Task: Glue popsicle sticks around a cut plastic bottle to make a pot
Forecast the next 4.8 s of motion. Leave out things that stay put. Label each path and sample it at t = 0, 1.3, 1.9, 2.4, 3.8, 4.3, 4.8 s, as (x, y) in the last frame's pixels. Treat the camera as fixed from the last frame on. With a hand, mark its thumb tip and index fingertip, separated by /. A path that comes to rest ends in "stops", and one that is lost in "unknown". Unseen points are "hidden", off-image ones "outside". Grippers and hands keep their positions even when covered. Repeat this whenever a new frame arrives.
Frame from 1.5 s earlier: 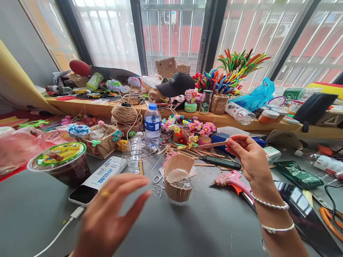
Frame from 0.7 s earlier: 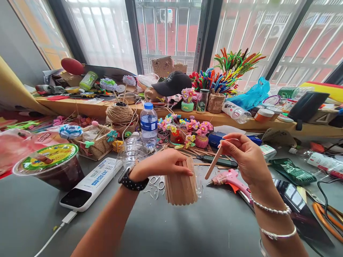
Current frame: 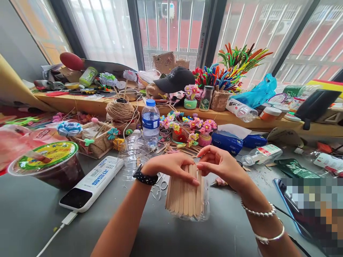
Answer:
cut plastic bottle pot covered with popsicle sticks: (187, 191) (186, 193) (186, 193) (186, 193) (185, 184) (180, 178) (180, 178)
wooden popsicle stick: (199, 191) (198, 194) (198, 195) (198, 194) (197, 182) (192, 177) (190, 178)
left hand: (200, 187)/(189, 180) (204, 187)/(188, 182) (204, 188)/(185, 179) (204, 186)/(186, 179) (199, 173)/(185, 173) (193, 165)/(177, 166) (193, 167)/(182, 170)
right hand: (196, 165)/(199, 158) (194, 168)/(198, 161) (198, 172)/(198, 164) (197, 170)/(198, 163) (202, 188)/(192, 159) (192, 200)/(185, 152) (190, 204)/(184, 153)

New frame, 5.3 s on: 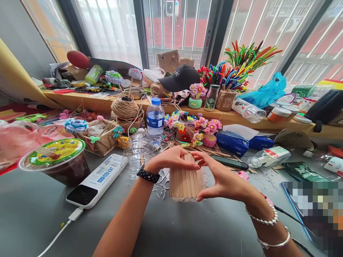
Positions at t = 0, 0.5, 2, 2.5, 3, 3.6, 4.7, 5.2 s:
cut plastic bottle pot covered with popsicle sticks: (186, 178) (186, 179) (187, 181) (188, 181) (186, 177) (177, 165) (176, 162) (176, 162)
wooden popsicle stick: (196, 178) (196, 179) (197, 181) (198, 182) (200, 176) (223, 162) (217, 197) (199, 195)
left hand: (200, 168)/(186, 169) (200, 170)/(190, 170) (201, 172)/(187, 172) (202, 172)/(188, 171) (203, 168)/(187, 170) (203, 175)/(195, 173) (218, 202)/(212, 200) (202, 191)/(200, 196)
right hand: (197, 202)/(191, 154) (197, 201)/(192, 155) (199, 206)/(192, 155) (200, 204)/(193, 159) (204, 195)/(195, 155) (224, 184)/(219, 142) (235, 196)/(212, 192) (243, 186)/(251, 181)

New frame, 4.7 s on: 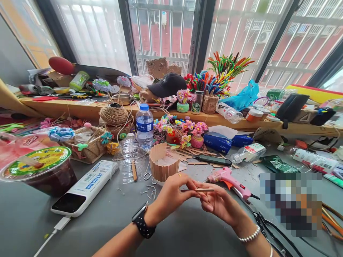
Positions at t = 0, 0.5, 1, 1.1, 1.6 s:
wooden popsicle stick: (199, 190) (186, 192) (186, 188) (185, 189) (187, 186)
pink hot glue gun: (226, 178) (225, 176) (224, 172) (223, 171) (216, 172)
left hand: (200, 194)/(195, 193) (188, 188)/(187, 193) (184, 191)/(187, 187) stops
right hand: (213, 187)/(195, 187) (224, 180)/(232, 175) (227, 178)/(230, 174) (224, 178)/(228, 173) (216, 179)/(220, 176)

